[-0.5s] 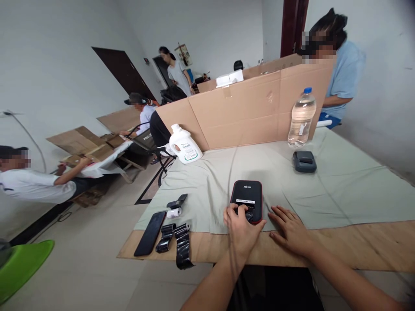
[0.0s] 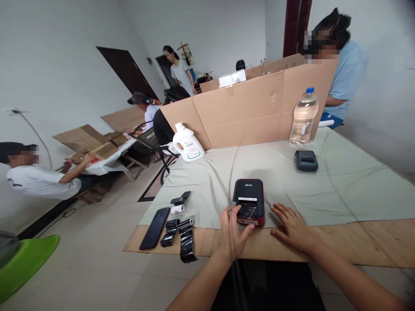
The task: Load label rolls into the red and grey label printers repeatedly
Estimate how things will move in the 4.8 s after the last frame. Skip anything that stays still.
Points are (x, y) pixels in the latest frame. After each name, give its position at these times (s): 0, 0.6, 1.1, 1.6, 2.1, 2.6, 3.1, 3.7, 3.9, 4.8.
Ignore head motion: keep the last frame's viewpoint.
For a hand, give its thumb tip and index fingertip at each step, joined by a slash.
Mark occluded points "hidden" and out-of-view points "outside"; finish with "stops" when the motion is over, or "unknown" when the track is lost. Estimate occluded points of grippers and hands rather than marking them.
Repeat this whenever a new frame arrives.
black label roll: hidden hidden hidden (249, 200) (251, 200) (235, 191) (190, 203) stops
white roll with black label strip: (178, 208) (178, 208) (178, 208) (178, 208) (178, 208) (178, 208) (178, 207) (178, 206) (174, 199) (248, 202)
left hand: (249, 222)/(240, 207) (235, 206)/(238, 186) (236, 206)/(232, 182) (234, 200)/(234, 187) (249, 199)/(254, 195) (236, 199)/(238, 189) (187, 206)/(193, 198) (178, 214)/(182, 204) (178, 204)/(178, 196) (247, 211)/(254, 198)
right hand: (274, 228)/(271, 207) (249, 225)/(248, 215) (250, 225)/(248, 214) (263, 217)/(265, 199) (268, 208)/(267, 198) stops

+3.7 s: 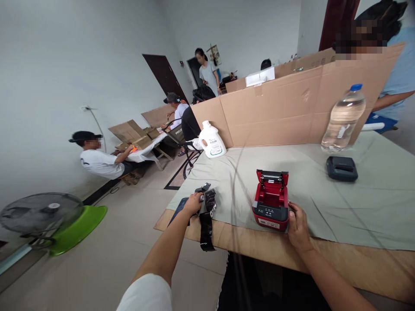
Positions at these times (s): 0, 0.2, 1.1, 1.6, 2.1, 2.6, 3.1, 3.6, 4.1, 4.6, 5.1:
red and black label printer: (271, 206) (271, 205) (273, 197) (273, 202) (273, 202) (271, 202) (272, 203) (271, 202) (262, 195) (216, 161) (211, 162)
white roll with black label strip: (200, 197) (198, 190) (276, 203) (276, 200) (276, 203) hidden hidden hidden hidden hidden hidden
left hand: (200, 204)/(204, 196) (201, 195)/(202, 188) (271, 212)/(279, 201) (272, 204)/(276, 197) (274, 192)/(279, 191) (263, 191)/(268, 185) (259, 206)/(265, 199) (257, 207)/(257, 196) (250, 199)/(255, 195) (208, 160)/(211, 161) (206, 163)/(204, 162)
right hand: (292, 213)/(289, 204) (292, 213)/(289, 203) (292, 212)/(288, 204) (292, 212)/(288, 204) (278, 229)/(273, 215) (278, 228)/(271, 214) (272, 220)/(282, 205) (281, 222)/(287, 203) (282, 204)/(281, 188) (265, 213)/(263, 206) (263, 214)/(260, 209)

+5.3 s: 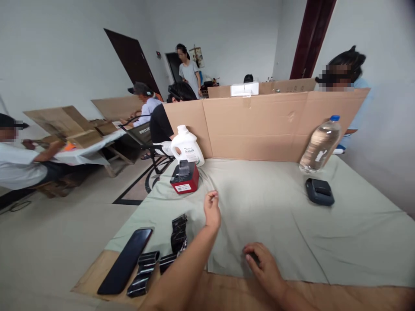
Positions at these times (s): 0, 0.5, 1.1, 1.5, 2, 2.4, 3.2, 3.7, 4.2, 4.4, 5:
grey label printer: (320, 192) (313, 187) (271, 204) (244, 221) (252, 226) (254, 227) (257, 236) (253, 237) stops
left hand: (213, 196)/(213, 193) (229, 213)/(230, 213) (240, 217)/(242, 208) (244, 226)/(233, 202) (245, 228)/(241, 205) (243, 221)/(243, 209) (247, 227)/(250, 214) (245, 221)/(246, 215) (248, 226)/(247, 214) (248, 227)/(244, 212) (252, 230)/(248, 215)
right hand: (248, 257)/(244, 257) (299, 193)/(309, 185) (266, 213)/(278, 195) (248, 236)/(256, 215) (252, 228)/(261, 208) (255, 228)/(260, 209) (270, 215)/(265, 219) (262, 219)/(262, 217) (257, 220)/(257, 212) (258, 217)/(257, 215) (259, 224)/(258, 222)

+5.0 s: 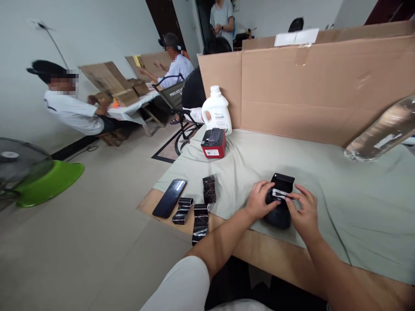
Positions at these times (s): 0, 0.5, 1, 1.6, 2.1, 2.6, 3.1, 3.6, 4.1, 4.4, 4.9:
grey label printer: (279, 208) (279, 208) (279, 208) (279, 208) (279, 208) (280, 207) (282, 206) (282, 207) (279, 206) (277, 203) (333, 175)
thin white roll with black label strip: (279, 194) (232, 202) (191, 196) stops
small black label roll: (184, 208) (184, 208) (184, 208) (193, 235) (282, 203) (281, 201) (281, 200) hidden hidden hidden hidden
left hand: (279, 202)/(276, 187) (221, 203)/(230, 200) (187, 204)/(189, 189) (193, 235)/(202, 212) (282, 203)/(283, 197) (279, 201)/(281, 197) (272, 183)/(273, 170) (272, 193)/(275, 193) (269, 193)/(274, 194) (260, 186)/(260, 185) (263, 187)/(262, 188)
right hand: (288, 198)/(287, 196) (281, 238)/(278, 228) (280, 242)/(278, 236) (282, 241)/(277, 237) (291, 229)/(294, 218) (290, 228)/(289, 215) (287, 228)/(283, 217) (278, 224)/(287, 205) (270, 222)/(277, 199) (263, 214)/(275, 195) (321, 183)/(333, 171)

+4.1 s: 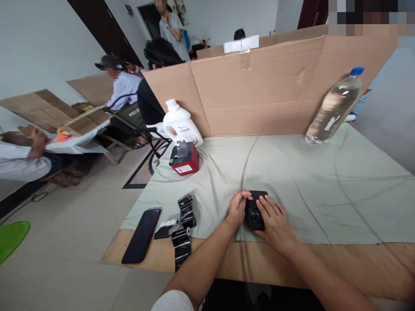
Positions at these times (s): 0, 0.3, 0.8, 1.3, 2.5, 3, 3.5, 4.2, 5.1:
red and black label printer: (185, 159) (185, 159) (185, 159) (185, 159) (198, 160) (258, 205) (262, 211) (261, 209) (263, 213)
grey label printer: (257, 210) (255, 206) (297, 165) (330, 160) stops
left hand: (246, 198)/(251, 197) (237, 192)/(238, 192) (241, 193)/(240, 194) (245, 196)/(247, 194) (203, 158)/(186, 153) (272, 226)/(247, 194) (273, 236)/(250, 208) (245, 217)/(246, 196) (247, 220)/(243, 189)
right hand: (254, 227)/(256, 202) (246, 221)/(254, 197) (292, 173)/(299, 159) (299, 172)/(307, 160) (283, 208)/(283, 195) (274, 199)/(279, 183) unknown

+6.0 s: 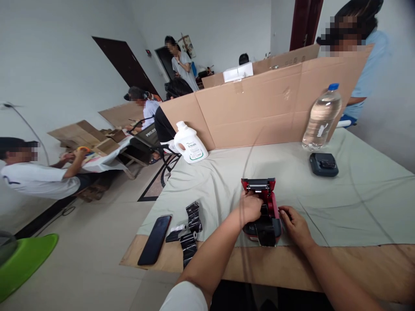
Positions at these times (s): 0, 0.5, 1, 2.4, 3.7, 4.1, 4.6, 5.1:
black label roll: (194, 216) (194, 216) (194, 216) (263, 212) hidden hidden hidden hidden
white roll with black label strip: (262, 209) (236, 204) (174, 206) (181, 203) stops
left hand: (259, 212)/(264, 209) (240, 211)/(241, 199) (175, 208)/(179, 201) (261, 216)/(268, 208) (246, 223)/(252, 209) (244, 222)/(249, 209) (242, 225)/(242, 208) unknown
right hand: (281, 211)/(278, 210) (280, 212)/(277, 212) (278, 213)/(276, 212) (278, 213)/(275, 212) (262, 236)/(260, 223) (258, 234)/(264, 215) (283, 205)/(280, 198) (278, 205)/(274, 204)

